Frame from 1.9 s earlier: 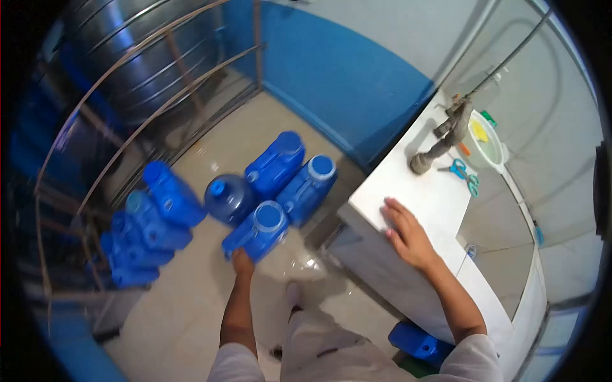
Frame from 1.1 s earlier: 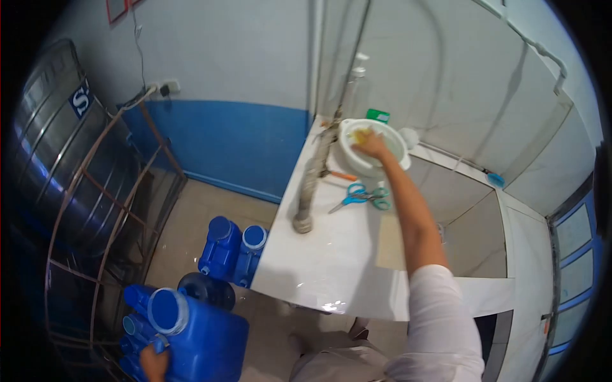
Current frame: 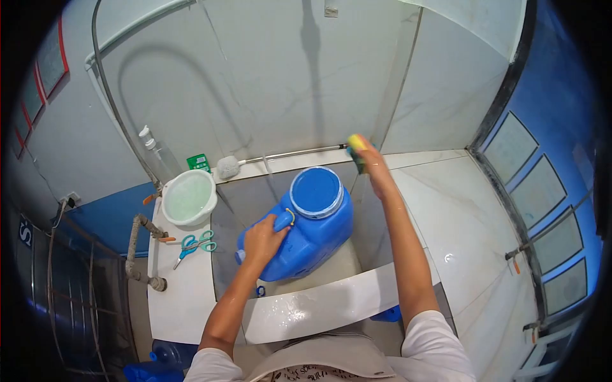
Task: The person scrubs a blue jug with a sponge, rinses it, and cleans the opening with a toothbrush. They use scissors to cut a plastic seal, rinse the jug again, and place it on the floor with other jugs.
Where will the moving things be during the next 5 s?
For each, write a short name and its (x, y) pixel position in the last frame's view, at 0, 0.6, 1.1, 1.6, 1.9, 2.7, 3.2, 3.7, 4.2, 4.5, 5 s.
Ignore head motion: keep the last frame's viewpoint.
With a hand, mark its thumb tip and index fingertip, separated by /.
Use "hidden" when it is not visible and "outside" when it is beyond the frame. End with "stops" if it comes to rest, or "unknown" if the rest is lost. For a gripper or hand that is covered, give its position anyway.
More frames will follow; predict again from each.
blue rectangular water jug: (301, 229) (312, 238) (308, 239) (275, 235) (267, 239) (269, 240) (274, 240) (287, 236) (328, 219) (324, 205) (315, 220)
yellow and green sponge: (357, 151) (325, 190) (308, 208) (252, 240) (262, 239) (267, 210) (288, 207) (286, 200) (324, 209) (344, 214) (339, 182)
small blue cap with plastic seal: (240, 257) (266, 253) (253, 258) (252, 292) (258, 289) (245, 291) (244, 290) (257, 249) (274, 199) (324, 156) (328, 169)
left hand: (289, 228)/(277, 221) (324, 229)/(307, 226) (309, 239)/(290, 236) (241, 237)/(239, 249) (207, 230)/(208, 232) (233, 238)/(235, 253) (232, 239)/(235, 251) (250, 240)/(245, 247) (333, 217)/(320, 210) (322, 190)/(311, 176) (317, 207)/(303, 196)
right hand: (356, 153)/(353, 140) (325, 197)/(323, 191) (311, 198)/(313, 200) (262, 250)/(255, 243) (269, 246)/(263, 242) (272, 217)/(271, 214) (288, 212)/(290, 204) (295, 198)/(290, 198) (349, 200)/(343, 209) (344, 202)/(334, 204) (338, 179)/(338, 177)

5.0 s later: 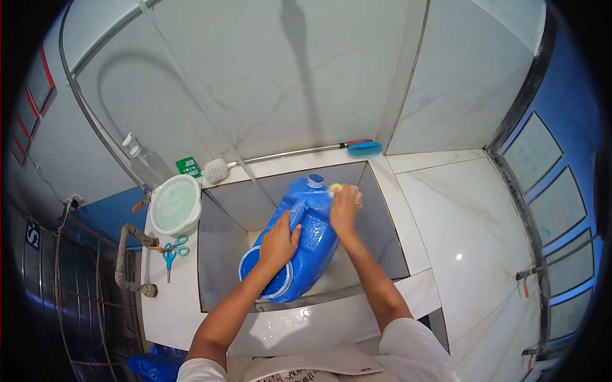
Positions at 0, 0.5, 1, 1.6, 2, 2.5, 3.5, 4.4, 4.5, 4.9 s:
blue rectangular water jug: (298, 241) (293, 246) (272, 250) (261, 256) (269, 247) (293, 253) (268, 254) (254, 255) (255, 254) (251, 258)
yellow and green sponge: (336, 190) (307, 205) (280, 205) (310, 228) (269, 241) (319, 197) (263, 231) (292, 262) (250, 247) (257, 230)
small blue cap with plastic seal: (316, 180) (324, 186) (264, 218) (212, 216) (220, 205) (230, 252) (221, 298) (223, 303) stops
left hand: (301, 226)/(287, 211) (298, 230)/(287, 213) (249, 251)/(241, 241) (216, 240)/(219, 247) (231, 221)/(226, 216) (298, 243)/(281, 233) (227, 248)/(228, 257) (218, 249)/(222, 263) stops
right hand: (328, 192)/(330, 189) (315, 207)/(316, 201) (285, 201)/(279, 208) (298, 228)/(301, 226) (261, 255)/(262, 230) (321, 212)/(322, 199) (269, 231)/(275, 219) (278, 270)/(286, 256) (245, 253)/(250, 234) (246, 236)/(241, 225)

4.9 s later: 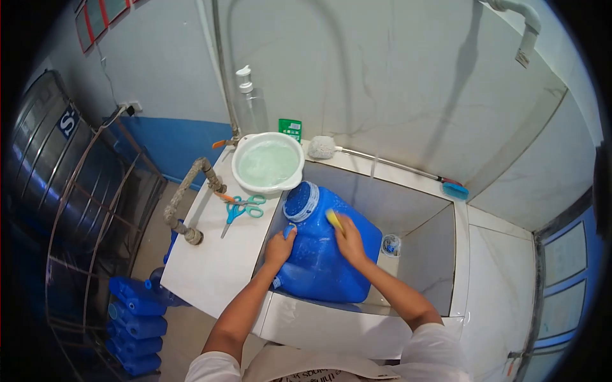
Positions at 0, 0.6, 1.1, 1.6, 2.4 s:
blue rectangular water jug: (323, 246) (324, 246) (343, 244) (399, 283) (445, 304)
yellow and green sponge: (335, 221) (269, 154) (269, 154) (269, 154) hidden
left hand: (295, 229)/(287, 240) (296, 236)/(288, 231) (320, 220)/(310, 218) (412, 277)/(415, 260) (430, 306)/(434, 299)
right hand: (339, 227)/(338, 214) (249, 213)/(246, 212) (351, 177)/(362, 172) (433, 240)/(431, 235) unknown

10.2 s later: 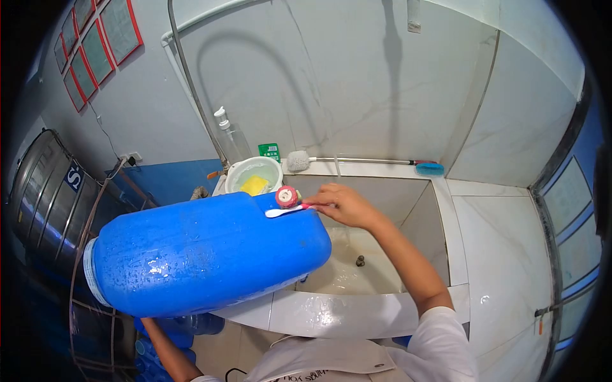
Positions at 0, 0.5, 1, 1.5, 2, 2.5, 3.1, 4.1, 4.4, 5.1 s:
blue rectangular water jug: hidden hidden (261, 241) (286, 242) (289, 243) (290, 245) (281, 244) (345, 221) (343, 214) (370, 231)
pink and white toothbrush: (292, 209) (280, 179) (269, 180) (259, 181) stops
turquoise scrub brush: (430, 169) (430, 169) (430, 169) (404, 164) (374, 163) (343, 162) hidden (444, 189) stops
small blue cap with plastic seal: hidden hidden hidden hidden hidden hidden hidden (306, 263) (289, 203) hidden
right hand: (317, 211)/(308, 205) (290, 187)/(288, 184) (352, 172)/(352, 173) (405, 159)/(405, 152) (352, 178)/(345, 184) (344, 169)/(337, 176) (340, 237)/(336, 239) (335, 162)/(334, 166) (332, 159)/(330, 163) (357, 231)/(364, 221)

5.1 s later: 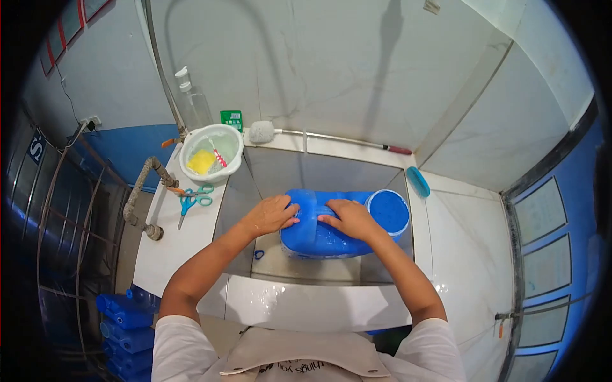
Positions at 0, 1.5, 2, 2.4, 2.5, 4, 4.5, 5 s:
blue rectangular water jug: (339, 225) (349, 252) stops
small blue cap with plastic seal: hidden (253, 205) (298, 164) hidden hidden (259, 222) (271, 235) (267, 226)
mint-green handled scissors: (200, 195) (200, 195) (200, 195) (200, 195) (200, 195) (288, 261) (300, 256) (291, 267)
left hand: (294, 223)/(293, 211) (268, 213)/(269, 208) (302, 153)/(302, 156) (253, 225)/(252, 229) (238, 236)/(239, 239) (260, 230)/(261, 220) (276, 244)/(273, 233) (266, 235)/(267, 226)
right hand: (323, 220)/(330, 209) (364, 255)/(368, 254) (294, 139)/(290, 142) (209, 198)/(207, 196) (206, 196)/(206, 194) (302, 248)/(289, 276) (303, 248)/(294, 271) (301, 259)/(293, 288)

